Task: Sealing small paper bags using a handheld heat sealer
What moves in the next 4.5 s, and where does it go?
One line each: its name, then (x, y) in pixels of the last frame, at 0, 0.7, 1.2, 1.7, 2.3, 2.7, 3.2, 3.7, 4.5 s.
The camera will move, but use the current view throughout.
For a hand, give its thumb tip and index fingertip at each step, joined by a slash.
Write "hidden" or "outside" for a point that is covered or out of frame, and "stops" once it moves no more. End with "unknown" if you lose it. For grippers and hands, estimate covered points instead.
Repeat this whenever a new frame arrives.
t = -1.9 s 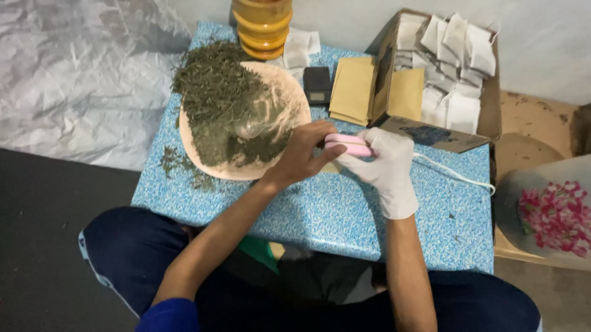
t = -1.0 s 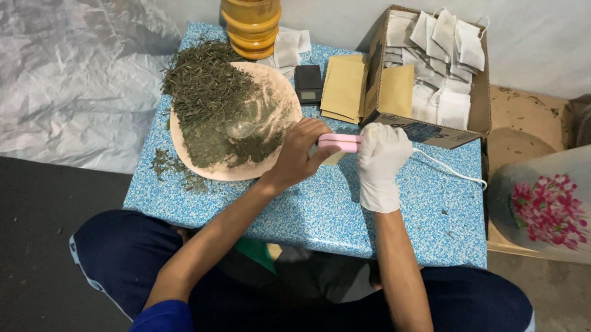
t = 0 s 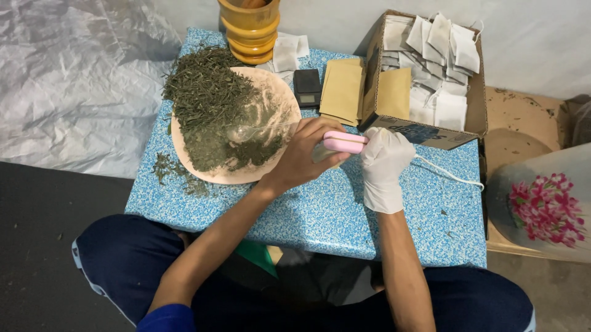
pink handheld heat sealer: (351, 143) (361, 142) (364, 141) (367, 140) (374, 137) (379, 135) (404, 130) (393, 129) (369, 135)
small brown paper bag: (332, 157) (339, 150) (337, 144) (337, 141) (340, 143) (339, 139) (315, 125) (326, 137) (330, 149)
left hand: (347, 156)/(343, 139) (349, 148)/(355, 143) (350, 145)/(353, 143) (347, 142)/(347, 141) (340, 138)/(348, 135) (336, 135)/(342, 134) (314, 120)/(320, 125) (319, 126)/(323, 141) (324, 132)/(326, 148)
right hand: (371, 133)/(370, 142) (389, 133)/(379, 142) (393, 131)/(382, 141) (398, 127)/(385, 139) (410, 128)/(389, 142) (412, 126)/(392, 138) (434, 123)/(405, 133) (358, 139)/(397, 111) (346, 153)/(369, 122)

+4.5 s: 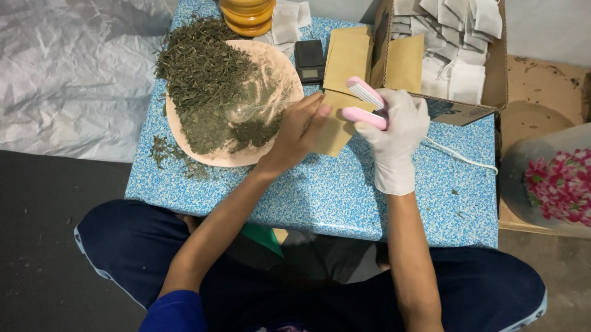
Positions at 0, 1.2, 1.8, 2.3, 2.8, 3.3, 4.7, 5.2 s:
pink handheld heat sealer: (375, 111) (355, 122) (350, 120) (356, 117) (357, 117) (356, 117) (359, 119) (364, 118)
left hand: (327, 108)/(329, 127) (342, 129)/(342, 108) (344, 125)/(344, 111) (341, 122)/(340, 105) (341, 120)/(340, 104) (343, 122)/(343, 105) (356, 139)/(351, 94) (347, 121)/(352, 120)
right hand: (350, 132)/(376, 96) (329, 122)/(354, 116) (332, 118)/(354, 116) (354, 112)/(407, 73) (325, 135)/(443, 79) (382, 123)/(403, 73) (380, 111)/(380, 118) (385, 110)/(381, 120)

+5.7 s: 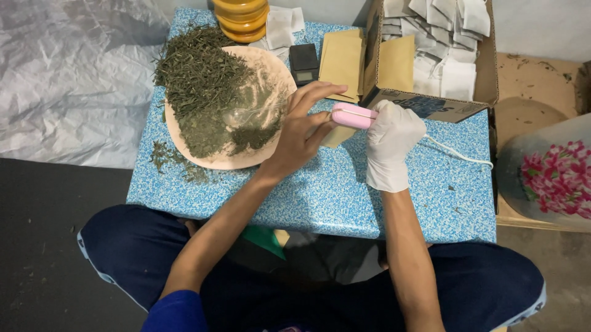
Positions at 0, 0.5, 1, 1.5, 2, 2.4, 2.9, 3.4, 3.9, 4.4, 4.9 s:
pink handheld heat sealer: (360, 117) (363, 117) (367, 117) (370, 114) (372, 113) (356, 122) (331, 141) (351, 145) stops
small brown paper bag: (337, 135) (337, 132) (334, 127) (331, 121) (326, 116) (299, 100) (311, 108) (326, 129) (318, 129) (342, 126) (339, 126)
left hand: (341, 120)/(342, 119) (341, 121)/(335, 122) (336, 115)/(333, 118) (330, 109)/(330, 112) (319, 103)/(319, 108) (290, 90)/(299, 87) (304, 98)/(308, 97) (316, 101)/(326, 77) (323, 117)/(335, 101) (315, 107)/(323, 89) (326, 110)/(321, 110)
right hand: (381, 108)/(378, 118) (385, 107)/(381, 117) (388, 107)/(382, 115) (398, 105)/(385, 115) (393, 104)/(390, 112) (375, 108)/(378, 117) (333, 117)/(344, 127) (355, 103)/(379, 66) (336, 118)/(335, 110) (360, 110)/(359, 108) (361, 108)/(365, 107)

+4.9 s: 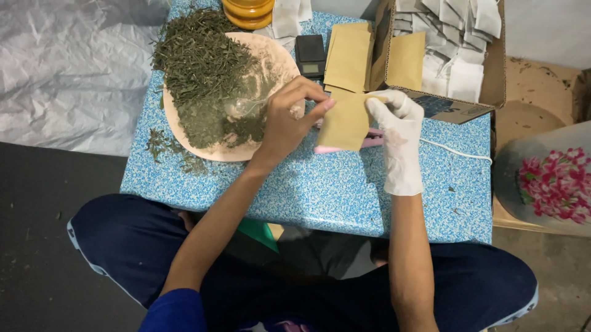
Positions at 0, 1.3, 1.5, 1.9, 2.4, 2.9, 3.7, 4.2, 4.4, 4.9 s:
pink handheld heat sealer: (372, 138) (372, 138) (372, 138) (372, 138) (372, 138) (356, 132) (373, 95) (365, 100) (366, 101) (361, 114)
small brown paper bag: (345, 121) (329, 102) (328, 103) (328, 102) (325, 100) (324, 101) (329, 112) (333, 116) (333, 119) (328, 135)
left hand: (334, 103)/(328, 103) (321, 93)/(302, 110) (322, 93)/(299, 111) (321, 94)/(319, 95) (318, 90)/(314, 92) (313, 89)/(311, 95) (322, 99)/(326, 105) (334, 105)/(337, 95) (332, 104)/(337, 100) (341, 130)/(334, 115)
right hand: (367, 103)/(372, 102) (471, 102)/(393, 61) (464, 96)/(386, 64) (460, 91)/(386, 67) (335, 125)/(343, 99) (336, 147)/(345, 119) (347, 109)/(374, 85) (340, 118)/(366, 101) (340, 116)/(365, 105) (331, 127)/(352, 116)

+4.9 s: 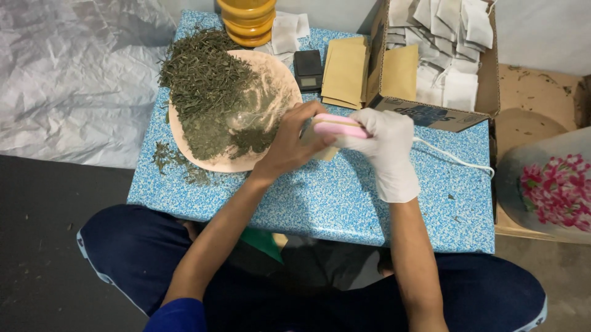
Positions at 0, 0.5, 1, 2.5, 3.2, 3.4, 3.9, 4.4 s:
pink handheld heat sealer: (351, 128) (350, 127) (347, 135) (358, 128) (364, 126) (371, 124) (416, 111) (400, 113)
small brown paper bag: (325, 148) (327, 145) (325, 141) (339, 139) (337, 128) (339, 126) (320, 117) (330, 124)
left hand: (337, 142)/(331, 128) (334, 131)/(327, 130) (347, 144)/(338, 134) (347, 136)/(341, 135) (346, 133)/(339, 132) (344, 131)/(334, 133) (316, 114)/(309, 118) (326, 113)/(327, 129)
right hand: (328, 140)/(349, 129) (346, 126)/(350, 129) (356, 118)/(363, 128) (357, 123)/(370, 124) (376, 114)/(375, 125) (384, 112)/(382, 124) (431, 99)/(416, 115) (364, 121)/(402, 91)

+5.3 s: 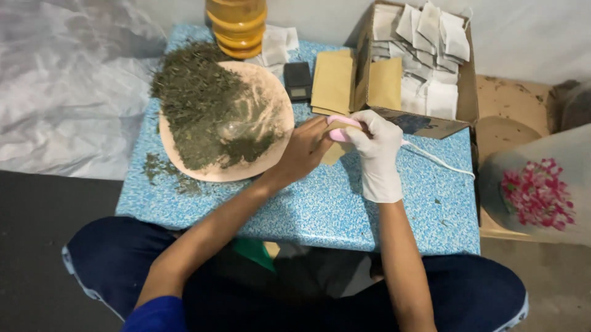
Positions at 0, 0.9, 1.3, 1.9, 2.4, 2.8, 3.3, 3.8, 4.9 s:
pink handheld heat sealer: (351, 128) (345, 139) (341, 149) (340, 148) (352, 138) (352, 137) (356, 136) (360, 135) (368, 132)
small brown paper bag: (336, 148) (323, 153) (317, 157) (316, 157) (333, 156) (335, 150) (333, 145) (332, 139) (333, 137)
left hand: (336, 133)/(338, 132) (341, 153)/(335, 132) (349, 159)/(333, 149) (348, 157)/(333, 148) (343, 149)/(330, 140) (342, 143)/(338, 138) (347, 143)/(346, 138) (346, 144)/(344, 140) (342, 137)/(331, 140)
right hand: (332, 129)/(341, 123) (354, 128)/(352, 142) (337, 145)/(347, 140) (345, 148)/(355, 139) (359, 127)/(369, 131) (368, 122)/(367, 130) (372, 123)/(371, 131) (379, 122)/(375, 132) (406, 121)/(388, 132)

